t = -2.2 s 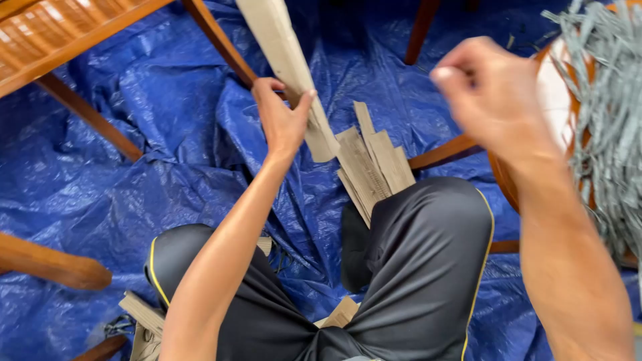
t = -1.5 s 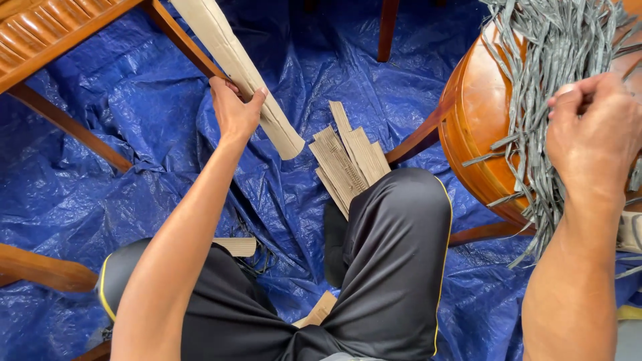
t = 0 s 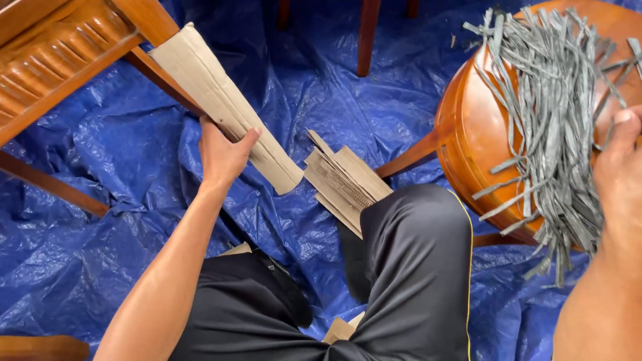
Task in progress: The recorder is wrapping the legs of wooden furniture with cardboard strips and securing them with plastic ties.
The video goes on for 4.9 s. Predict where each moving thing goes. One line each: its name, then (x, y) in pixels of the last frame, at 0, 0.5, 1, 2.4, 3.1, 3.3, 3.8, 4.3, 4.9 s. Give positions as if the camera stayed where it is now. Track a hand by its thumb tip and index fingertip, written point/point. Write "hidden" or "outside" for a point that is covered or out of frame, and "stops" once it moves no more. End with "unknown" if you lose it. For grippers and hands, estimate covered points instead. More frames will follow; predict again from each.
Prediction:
long folded cardboard strip: (227, 106) (228, 107) (230, 102) (239, 103) (224, 107) (225, 108) (222, 106) (214, 108) (221, 107)
grey plastic tie: hidden hidden (249, 88) (244, 128) (249, 133) (271, 132) (243, 132) (244, 125) (243, 133)
left hand: (258, 130)/(220, 111) (255, 126)/(213, 108) (259, 121)/(220, 111) (247, 132)/(249, 112) (241, 133)/(240, 139) (241, 134)/(240, 136) (246, 148)/(242, 137) (239, 129)/(235, 130) (236, 134)/(236, 132)
right hand: (624, 132)/(617, 138) (505, 85)/(493, 91) (249, 81)/(247, 83) (250, 129)/(250, 120) (251, 127)/(264, 123) (270, 122)/(257, 125) (248, 129)/(241, 127) (249, 131)/(244, 123) (245, 131)/(237, 128)

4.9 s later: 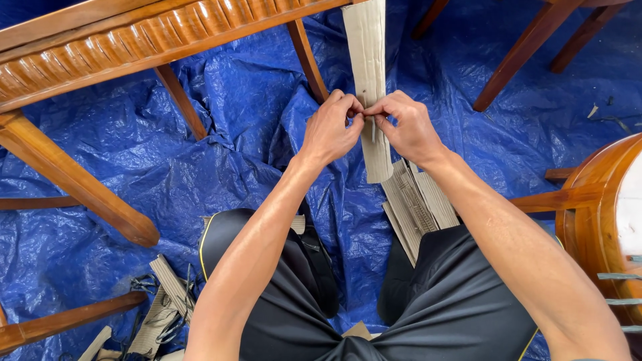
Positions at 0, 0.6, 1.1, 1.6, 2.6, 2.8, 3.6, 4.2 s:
grey plastic tie: (369, 118) (365, 111) (375, 111) (366, 110) stops
left hand: (362, 117)/(361, 114) (359, 107)/(364, 112) (343, 104)/(350, 109) (365, 118)/(362, 120) (362, 112)/(365, 106) (369, 116)/(369, 106) (365, 111)/(370, 98) (364, 109)/(363, 104)
right hand: (373, 117)/(368, 111) (374, 117)/(376, 114) (390, 113)/(392, 112) (372, 109)/(377, 106) (372, 111)/(377, 110) (371, 117)/(375, 114) (378, 109)/(383, 107) (380, 112)/(384, 109)

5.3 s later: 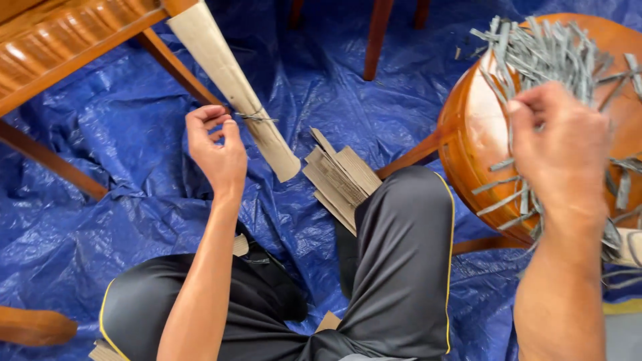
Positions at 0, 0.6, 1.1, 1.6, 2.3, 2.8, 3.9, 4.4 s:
grey plastic tie: hidden hidden hidden (268, 92) (230, 110) (243, 111) (240, 97) (247, 95)
left hand: (230, 121)/(222, 111) (225, 118)/(217, 106) (218, 113)/(213, 104) (244, 101)/(244, 78) (229, 116)/(225, 122) (244, 112)/(239, 113) (223, 102)/(238, 104) (200, 105)/(211, 110)
right hand: (504, 104)/(512, 107) (530, 116)/(536, 122) (443, 23)/(446, 17) (271, 86)/(268, 82) (269, 103)/(262, 98) (246, 111)/(237, 102) (254, 98)/(259, 95) (262, 88)/(266, 89)

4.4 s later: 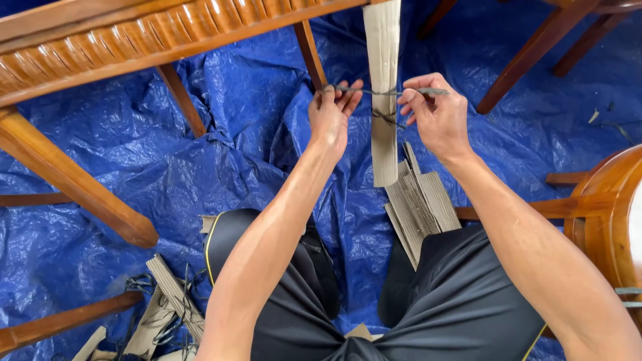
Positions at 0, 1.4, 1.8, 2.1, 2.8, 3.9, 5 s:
left hand: (329, 84)/(337, 92) (374, 91)/(380, 80) (380, 95)/(380, 87) (382, 94)/(378, 88) (378, 91)/(382, 83) (372, 84)/(373, 62) (335, 74)/(340, 58)
right hand: (405, 91)/(407, 93) (384, 93)/(386, 89) (389, 96)/(385, 89) (390, 91)/(392, 88) (390, 94)/(394, 92) outside (578, 44)/(575, 51)

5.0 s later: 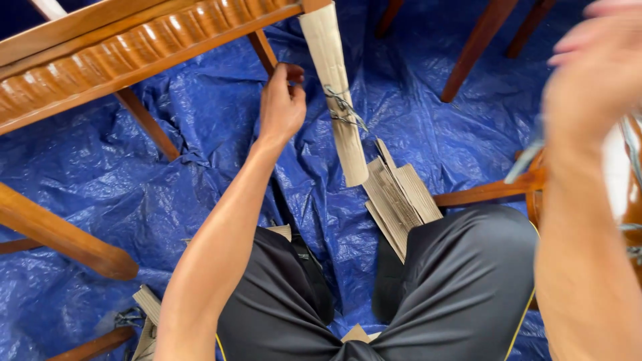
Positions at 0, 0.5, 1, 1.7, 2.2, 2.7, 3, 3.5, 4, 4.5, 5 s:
grey plastic tie: (526, 158) (411, 133) (373, 59) (339, 80) (331, 88) (337, 81) (332, 77) (336, 77) (341, 78) (333, 82) (339, 76)
left hand: (295, 84)/(298, 69) (325, 90)/(328, 82) (313, 82)/(305, 87) (328, 77)/(324, 80) (326, 87)/(321, 90) (331, 76)/(339, 93) (322, 75)/(325, 78) (305, 75)/(306, 79) (337, 87)/(337, 74) (330, 83)/(329, 74) (320, 84)/(317, 82)
right hand: (509, 30)/(507, 36) (353, 77)/(351, 72) (360, 76)/(355, 75) (333, 87)/(327, 81) (334, 90)/(333, 81) (335, 89)/(341, 84) (334, 83)/(343, 79) (356, 73)/(366, 77) (333, 76)/(346, 75) (337, 81)/(338, 78) (337, 75)/(341, 74)

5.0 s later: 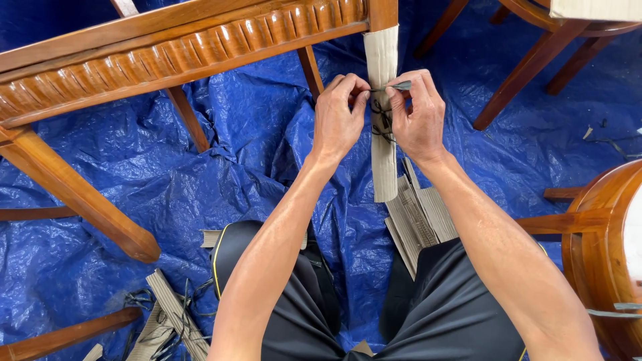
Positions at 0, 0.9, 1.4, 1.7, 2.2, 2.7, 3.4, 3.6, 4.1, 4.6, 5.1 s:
grey plastic tie: (389, 87) (381, 77) (392, 76) (388, 70) (382, 73) (368, 85) (380, 84) (379, 80) (384, 76) (386, 76) (381, 80)
left hand: (368, 92)/(366, 89) (375, 87)/(379, 74) (378, 92)/(380, 78) (379, 89)/(376, 83) (377, 90)/(376, 82) (379, 89)/(375, 82) (378, 96)/(371, 89) (382, 98)/(376, 89) (381, 96)/(378, 87) (384, 97)/(380, 89) (379, 93)/(376, 83)

